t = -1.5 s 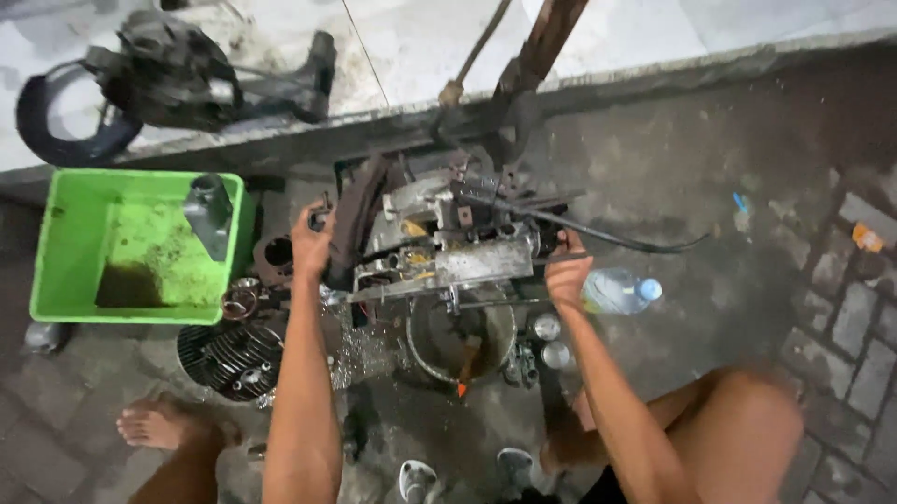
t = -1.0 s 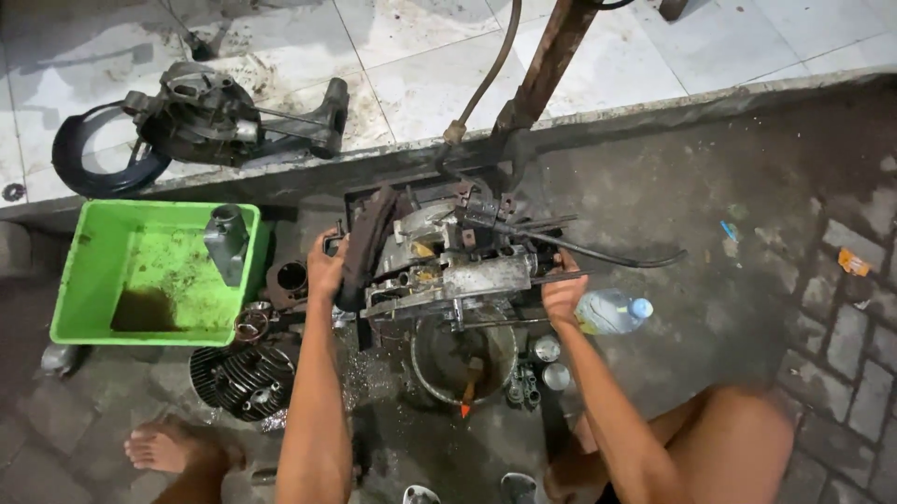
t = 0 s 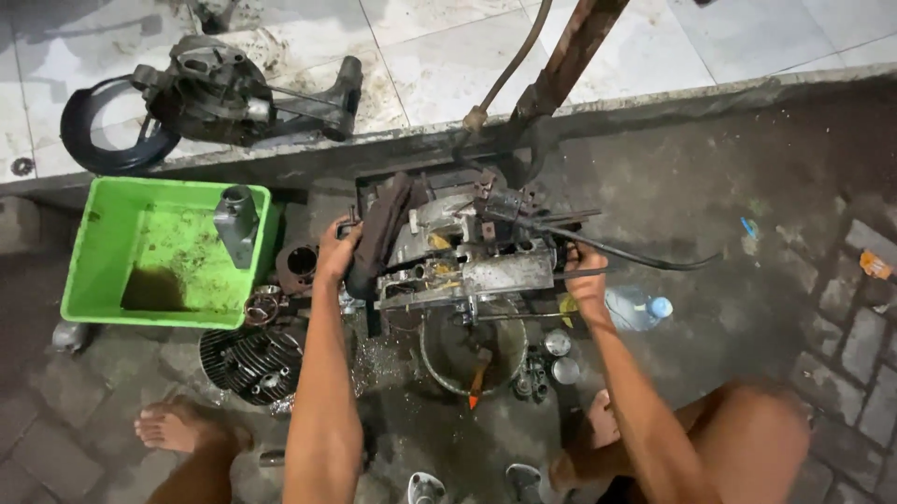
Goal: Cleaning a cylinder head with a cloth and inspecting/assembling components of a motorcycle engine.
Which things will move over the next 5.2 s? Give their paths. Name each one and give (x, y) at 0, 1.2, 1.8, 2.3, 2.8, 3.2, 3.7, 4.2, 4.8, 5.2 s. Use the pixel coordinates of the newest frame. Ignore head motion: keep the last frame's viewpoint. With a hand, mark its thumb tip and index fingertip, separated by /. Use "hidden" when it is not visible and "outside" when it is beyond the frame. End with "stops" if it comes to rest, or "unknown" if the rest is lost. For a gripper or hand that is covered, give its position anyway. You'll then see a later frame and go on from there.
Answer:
motorcycle engine crankcase on stand: (465, 253) (473, 273) (477, 292) stops
silver carburetor: (348, 307) (348, 307) (348, 307) (348, 307) (348, 307) (348, 307) (286, 345) (310, 339) (253, 290) (258, 254)
left hand: (361, 222)/(350, 216) (362, 248)/(350, 238) (363, 275)/(347, 272) (363, 279)/(347, 276) (333, 309)/(337, 293) (343, 363)/(341, 357) (349, 356)/(339, 353) (343, 360)/(336, 347) (291, 340)/(305, 327) (272, 268)/(278, 259)
right hand: (576, 250)/(569, 247) (580, 244)/(575, 252) (574, 237)/(574, 251) (578, 240)/(571, 238) (571, 297)/(576, 270) (417, 412)/(412, 393) (335, 332)/(357, 320) (348, 333)/(372, 329) (290, 310)/(306, 268) (279, 276)/(290, 234)

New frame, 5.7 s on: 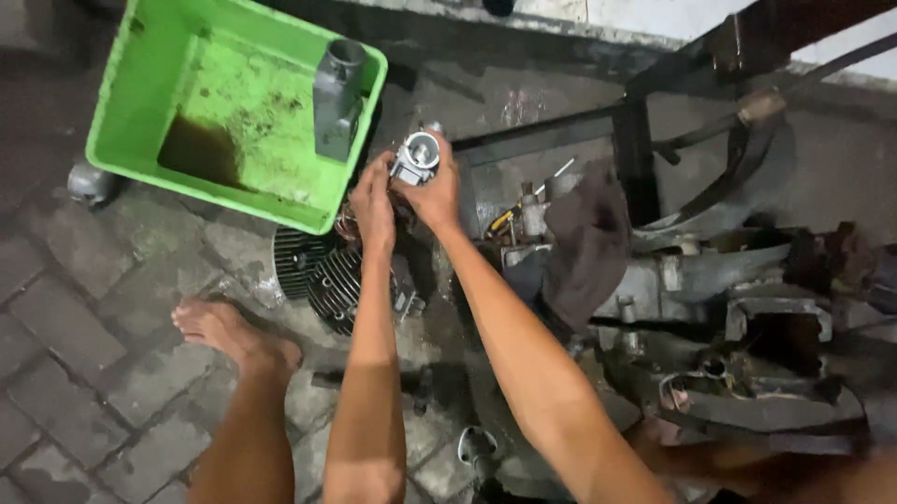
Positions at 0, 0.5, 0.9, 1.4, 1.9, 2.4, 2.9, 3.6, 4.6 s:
motorcycle engine crankcase on stand: (736, 319) (736, 319) (736, 319) (736, 319) (736, 319) (736, 319) (736, 319) (736, 319) (666, 290)
plastic bottle with blue cap: (888, 373) (888, 373) (888, 373) (888, 373) (888, 373) (815, 348) (853, 359) (864, 386) (837, 382)
left hand: (381, 162)/(389, 152) (379, 171)/(380, 159) (457, 180)/(467, 171) (501, 199)/(493, 188) (473, 208)/(464, 196) (704, 417)/(673, 398) (839, 341)/(803, 311) (841, 367)/(820, 339) (489, 223)/(472, 206)
right hand: (387, 179)/(425, 127) (401, 197)/(448, 148) (514, 393)/(506, 367) (800, 346)/(791, 331) (778, 322)/(816, 306) (747, 334)/(802, 324) (752, 337)/(790, 320) (782, 373)/(843, 357) (737, 279)/(744, 267)

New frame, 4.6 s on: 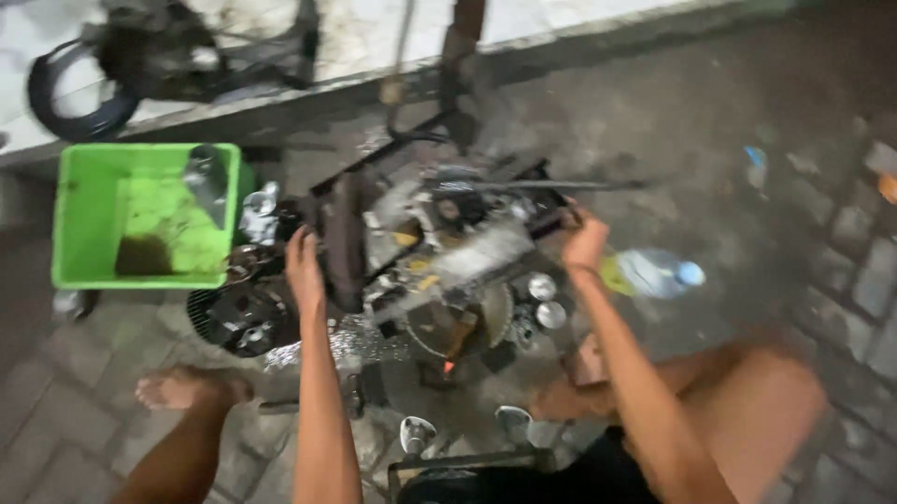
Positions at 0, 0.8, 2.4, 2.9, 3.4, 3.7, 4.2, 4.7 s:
motorcycle engine crankcase on stand: (435, 238) (445, 248) (455, 245) (455, 245) (455, 245) (455, 245) (455, 245) (471, 236)
round metal bowl with brush: (458, 316) (458, 316) (458, 316) (463, 337) (449, 349) (446, 346) (447, 356) (447, 356)
left hand: (310, 234)/(304, 227) (322, 241)/(321, 247) (368, 345)/(358, 349) (419, 351)/(413, 349) (405, 376)/(410, 375) (404, 371)/(412, 382) (311, 273)/(296, 265) (346, 241)/(346, 234)
right hand: (565, 214)/(564, 201) (568, 226)/(570, 228) (535, 304)/(541, 294) (513, 319)/(512, 313) (507, 339)/(505, 314) (493, 340)/(497, 301) (556, 250)/(571, 239) (579, 177)/(572, 175)

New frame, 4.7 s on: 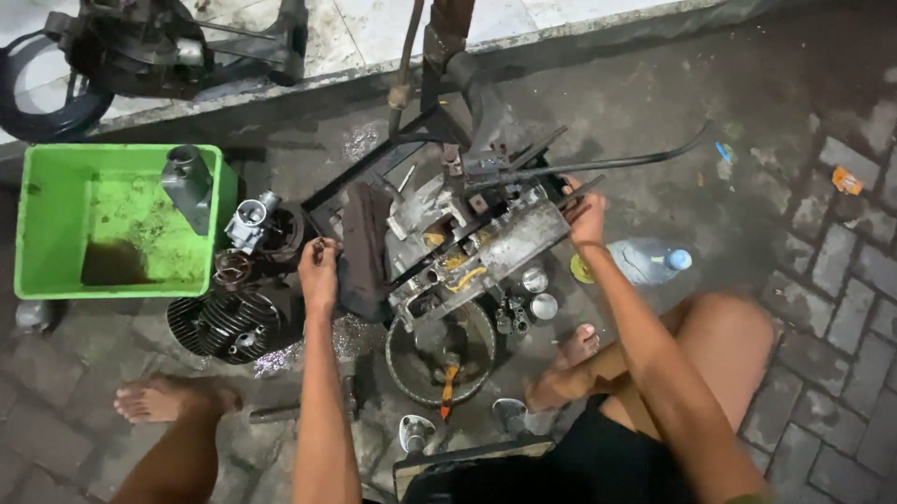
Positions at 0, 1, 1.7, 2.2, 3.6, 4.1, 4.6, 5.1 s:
motorcycle engine crankcase on stand: (465, 238) (484, 254) (477, 253) (477, 253) (482, 265) (484, 268) stops
left hand: (332, 247)/(332, 240) (343, 272)/(344, 268) (352, 277)/(339, 269) (432, 346)/(413, 310) (435, 354)/(410, 311) (427, 350)/(398, 332) (399, 321)/(418, 328) (426, 368)/(471, 333)
right hand: (563, 178)/(556, 176) (607, 188)/(584, 189) (567, 240)/(571, 234) (514, 311)/(519, 311) (519, 311)/(527, 269) (525, 328)/(518, 315) (543, 332)/(544, 329) (535, 307)/(532, 312)

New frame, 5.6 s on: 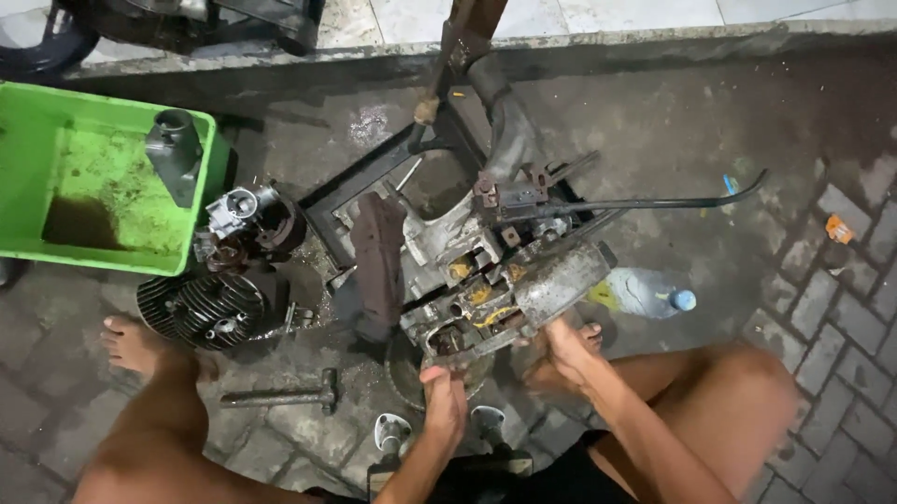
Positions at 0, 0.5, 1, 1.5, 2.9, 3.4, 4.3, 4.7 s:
left hand: (429, 364)/(444, 341) (448, 365)/(456, 350) (440, 369)/(450, 352) (440, 375)/(420, 378) (435, 369)/(423, 321) (450, 383)/(423, 302) (482, 339)/(468, 326) (476, 337)/(461, 353)
right hand: (537, 308)/(520, 322) (524, 336)/(530, 309) (523, 319)/(518, 323) (530, 339)/(520, 335) (558, 337)/(575, 316) (542, 322)/(514, 241) (563, 267)/(550, 258) (563, 270)/(551, 263)

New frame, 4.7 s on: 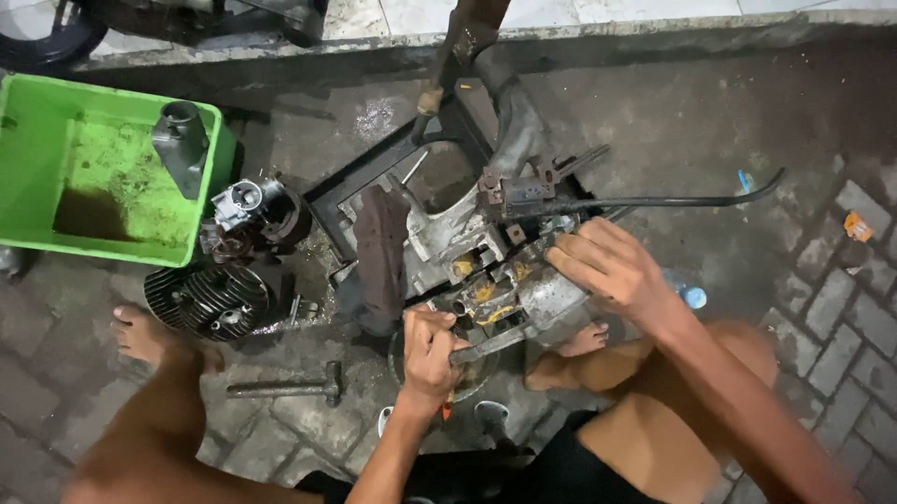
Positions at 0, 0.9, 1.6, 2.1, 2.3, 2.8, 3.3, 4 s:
left hand: (473, 331)/(458, 347) (467, 338)/(449, 336) (469, 373)/(422, 253) (470, 371)/(418, 261) (485, 366)/(416, 273) (411, 365)/(400, 332) (418, 359)/(385, 305) (436, 376)/(438, 375)
right hand: (561, 264)/(549, 257) (559, 265)/(541, 255) (533, 323)/(466, 232) (537, 323)/(466, 233) (537, 317)/(488, 234) (549, 330)/(551, 352) (570, 325)/(564, 325) (637, 206)/(564, 185)

